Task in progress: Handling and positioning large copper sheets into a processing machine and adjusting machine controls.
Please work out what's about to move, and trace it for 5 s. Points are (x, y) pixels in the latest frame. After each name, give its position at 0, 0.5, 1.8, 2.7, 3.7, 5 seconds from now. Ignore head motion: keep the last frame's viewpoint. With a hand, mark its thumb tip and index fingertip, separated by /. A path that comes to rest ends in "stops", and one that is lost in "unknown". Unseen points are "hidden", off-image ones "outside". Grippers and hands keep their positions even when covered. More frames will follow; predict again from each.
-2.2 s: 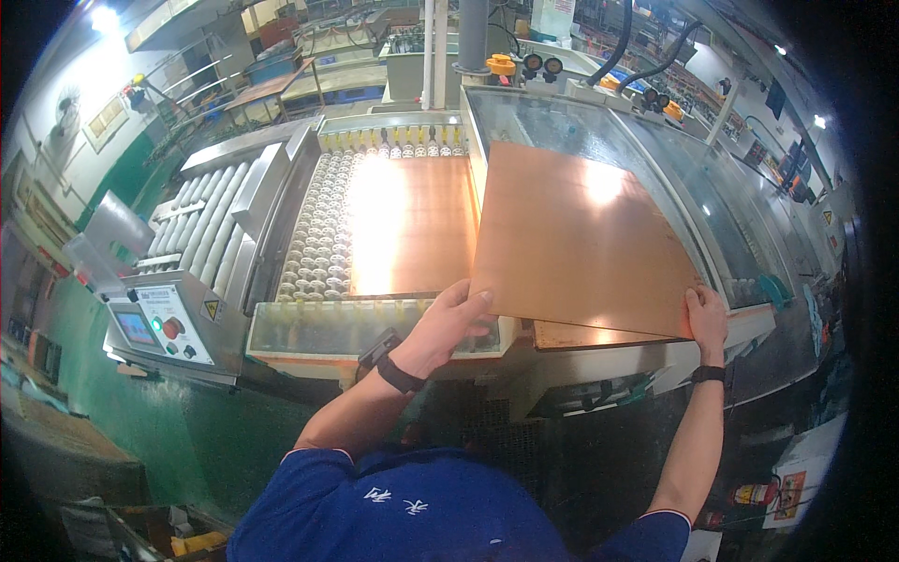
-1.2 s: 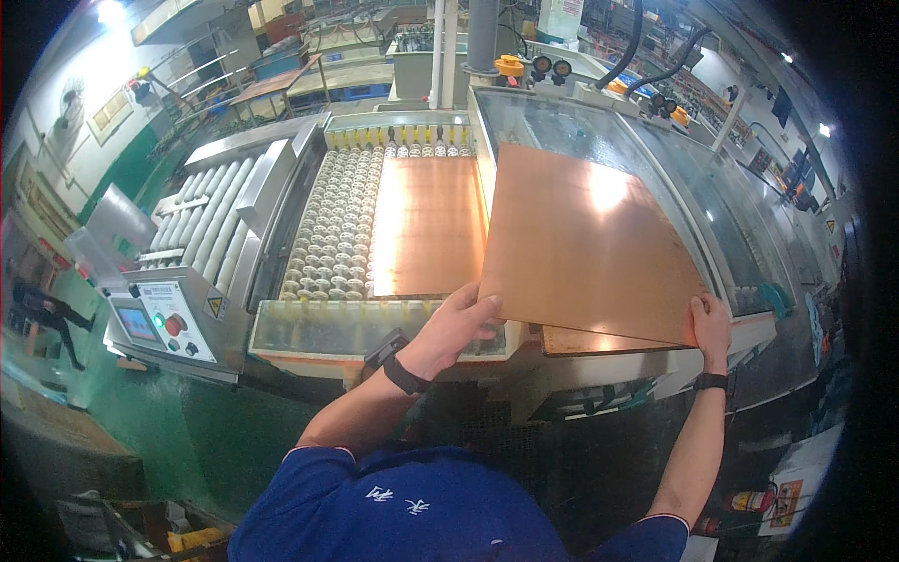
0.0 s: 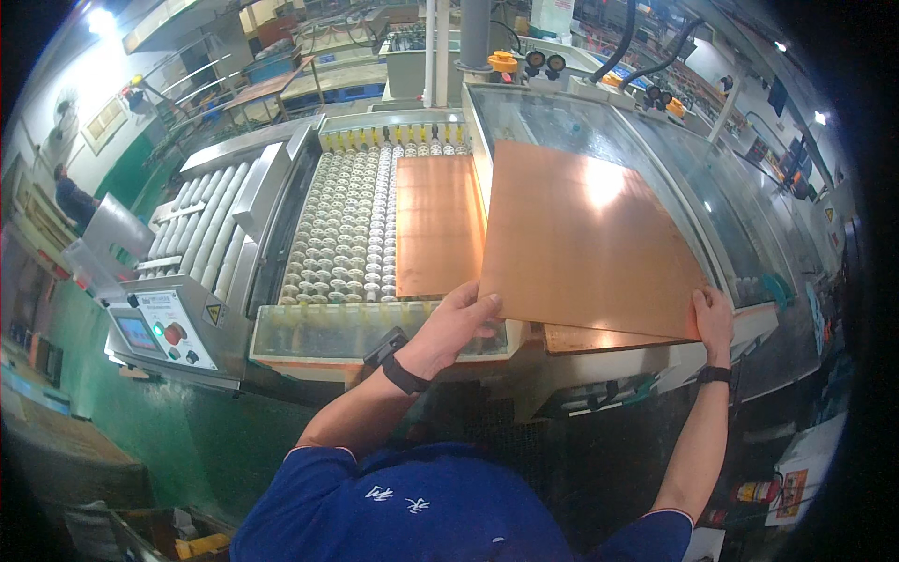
large copper sheet: (586, 240) (584, 243) (584, 260) (596, 253) (593, 254) (584, 247)
left hand: (498, 295)/(504, 290) (408, 239)/(406, 229) (350, 548)/(359, 536) (330, 540)/(346, 526) (272, 482)/(268, 484) (491, 283)/(501, 275)

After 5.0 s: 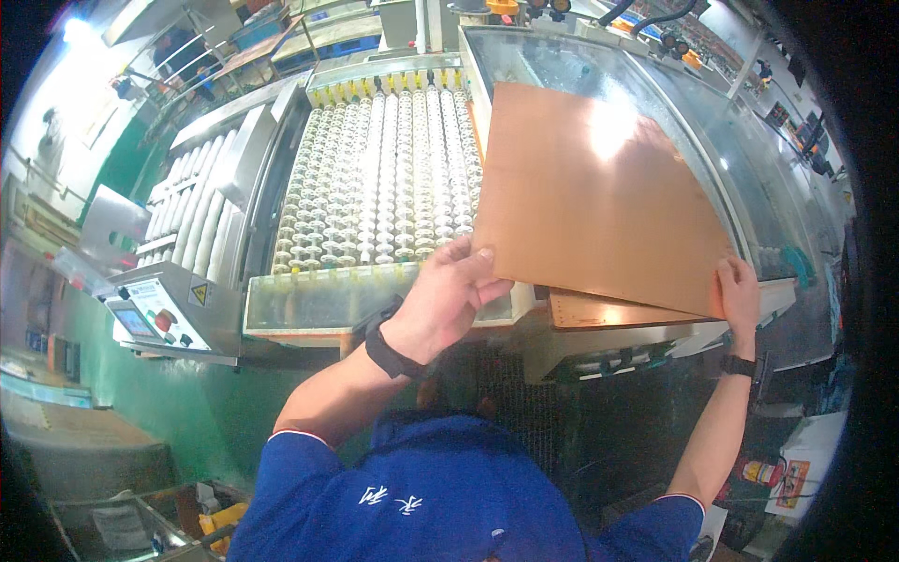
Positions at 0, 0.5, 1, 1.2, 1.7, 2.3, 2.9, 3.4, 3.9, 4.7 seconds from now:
large copper sheet: (597, 200) (410, 125) (413, 159) (402, 158) (411, 158) (429, 154) stops
large copper sheet: (597, 311) (597, 311) (597, 311) (597, 311) (597, 311) (597, 311) (597, 311) (635, 227) (636, 227) (605, 208)
left hand: (488, 245)/(500, 235) (277, 196)/(284, 185) (333, 218)/(336, 216) (322, 227)/(327, 225) (338, 224)/(337, 228) (369, 22)/(367, 14) (402, 190)/(398, 173) (544, 305)/(534, 249) (559, 312)/(536, 244) (488, 272)/(498, 246)

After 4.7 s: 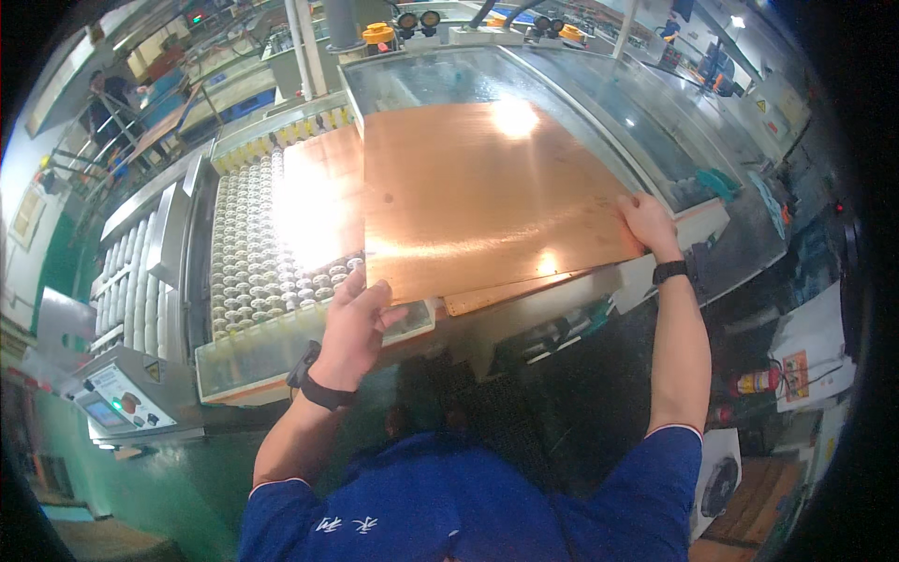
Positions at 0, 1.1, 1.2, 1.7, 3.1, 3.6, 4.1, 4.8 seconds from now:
large copper sheet: (485, 197) (466, 195) (466, 197) (477, 195) (468, 198) (347, 200) (276, 237) (295, 225)
left hand: (387, 286)/(391, 260) (351, 274)/(359, 263) (351, 272)/(358, 263) (346, 269)/(357, 254) (348, 270)/(357, 256) (230, 273)/(236, 264) (202, 317)/(205, 312) (228, 286)/(218, 283)

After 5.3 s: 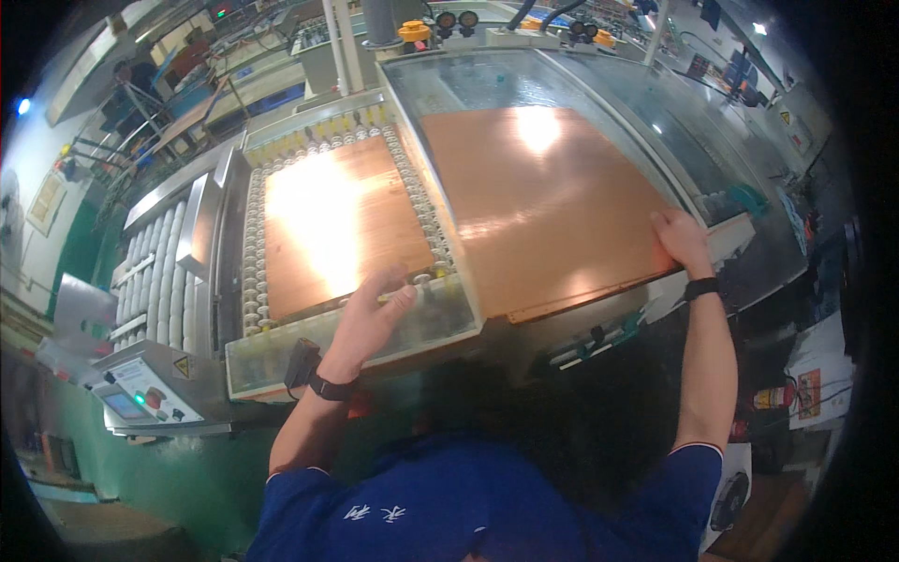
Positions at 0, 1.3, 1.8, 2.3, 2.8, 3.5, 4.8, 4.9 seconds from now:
large copper sheet: (548, 207) (529, 206) (519, 203) (552, 207) (536, 202) stops
left hand: (412, 289)/(403, 268) (399, 285)/(403, 278) (415, 287)/(426, 275) (423, 286)/(432, 284) (391, 311)/(391, 303) (399, 292)/(392, 293) (406, 303)/(390, 304) (407, 301)/(390, 304)
right hand: (654, 216)/(661, 216) (657, 212)/(671, 227) (666, 213)/(676, 226) (680, 247)/(685, 246) (656, 241)/(657, 246) (658, 217)/(661, 233) stops

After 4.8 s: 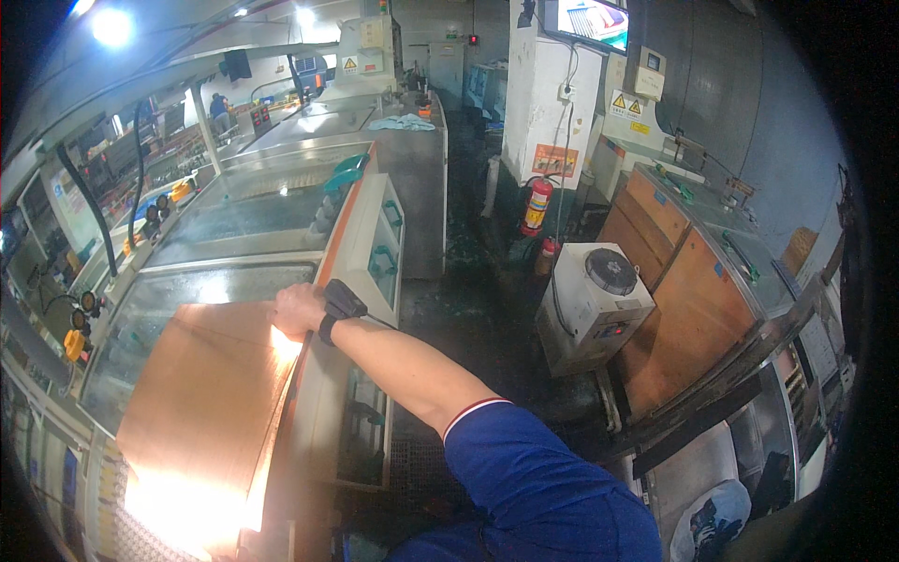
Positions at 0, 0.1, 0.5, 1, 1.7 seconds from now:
large copper sheet: (204, 419) (203, 419) (206, 418) (206, 423) (182, 453)
left hand: (245, 557)/outside (244, 556)/outside (242, 558)/outside (219, 561)/outside outside/(189, 550)
right hand: (275, 313)/(290, 315) (273, 312)/(289, 315) (277, 313)/(293, 318) (276, 308)/(297, 296) (283, 301)/(301, 293)

